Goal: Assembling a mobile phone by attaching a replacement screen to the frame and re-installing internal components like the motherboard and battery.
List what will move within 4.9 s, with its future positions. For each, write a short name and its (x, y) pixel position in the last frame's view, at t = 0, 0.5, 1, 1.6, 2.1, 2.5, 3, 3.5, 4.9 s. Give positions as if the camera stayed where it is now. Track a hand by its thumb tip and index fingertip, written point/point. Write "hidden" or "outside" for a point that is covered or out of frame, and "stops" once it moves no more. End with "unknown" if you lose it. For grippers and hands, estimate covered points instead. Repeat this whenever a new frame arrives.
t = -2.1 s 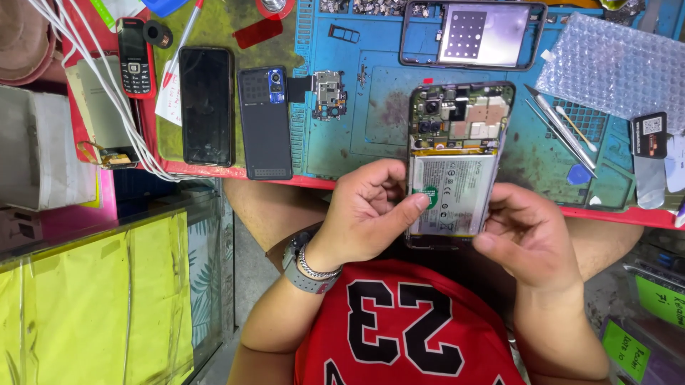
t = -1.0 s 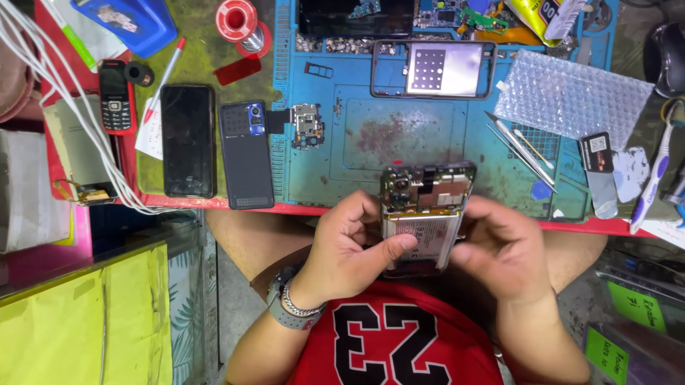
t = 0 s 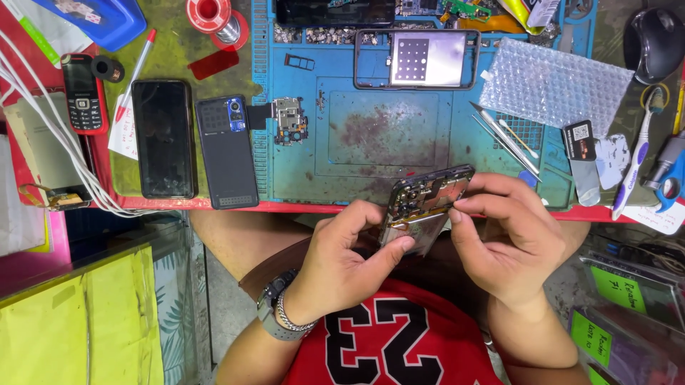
opened smartphone with exposed battery and motherboard: (423, 212) (422, 220) (431, 231) (427, 226) (426, 232) (427, 242) (425, 240) (422, 241) (400, 229)
left hand: (407, 241)/(382, 236) (403, 247)/(386, 234) (409, 257)/(398, 242) (406, 252)/(392, 241) (399, 263)/(391, 213) (393, 248)/(387, 225) (394, 247)/(388, 225) (391, 246)/(385, 231) (379, 224)/(374, 214)
right hand: (455, 205)/(463, 203) (463, 221)/(480, 195) (458, 231)/(462, 213) (450, 220)/(452, 210) (443, 237)/(446, 220) (441, 251)/(445, 234) (439, 249)/(445, 232) (434, 253)/(441, 236) (416, 227)/(421, 222)

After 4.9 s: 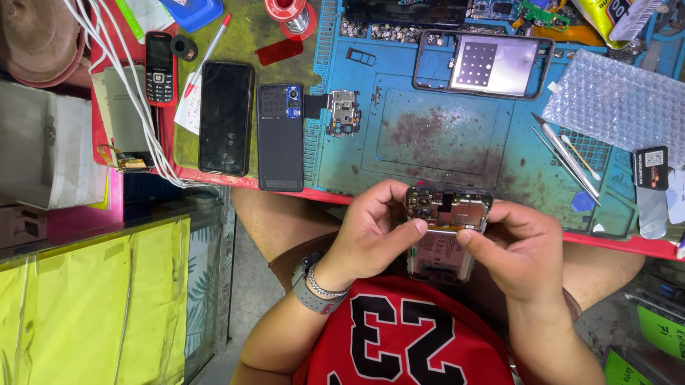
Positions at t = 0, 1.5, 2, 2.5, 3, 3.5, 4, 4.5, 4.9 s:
opened smartphone with exposed battery and motherboard: (445, 230) (362, 201) (393, 193) (437, 181) (439, 177) (434, 178) stops
bubble wrap sheet: (625, 102) (557, 124) (427, 174) stops
motherboard cover plate with black flap: (341, 112) (341, 112) (341, 112) (341, 112) (341, 112) (341, 112) (341, 116) (410, 238) (406, 219)
left hand: (426, 221)/(422, 210) (344, 208)/(337, 183) (390, 205)/(379, 181) (429, 261)/(424, 241) (434, 215)/(425, 175) (356, 159)/(375, 134) (345, 148)/(338, 103) (391, 270)/(404, 206) (395, 252)/(397, 206)
right hand: (460, 230)/(467, 226) (613, 100)/(607, 76) (409, 266)/(423, 186) (455, 222)/(447, 151) (455, 209)/(455, 158) (453, 207)/(452, 162) (455, 212)/(453, 162) (405, 274)/(422, 224) (395, 244)/(411, 209)

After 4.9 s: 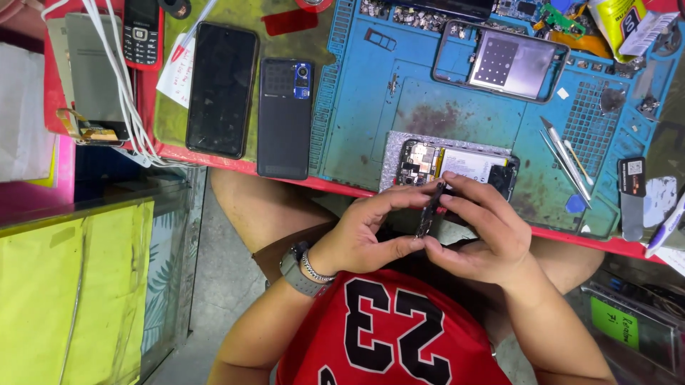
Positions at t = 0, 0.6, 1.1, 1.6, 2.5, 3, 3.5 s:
motherboard cover plate with black flap: (430, 211) (422, 169) stops
left hand: (425, 244)/(430, 197) (381, 191)/(412, 168) (379, 191)/(409, 169) (380, 190)/(411, 167) (369, 190)/(405, 175) (379, 190)/(399, 180) (385, 186)/(414, 181)
right hand: (419, 236)/(442, 200) (430, 196)/(429, 162) (431, 192)/(422, 164) (429, 191)/(421, 161) (423, 190)/(419, 160) (414, 190)/(417, 161) (425, 189)/(423, 162)

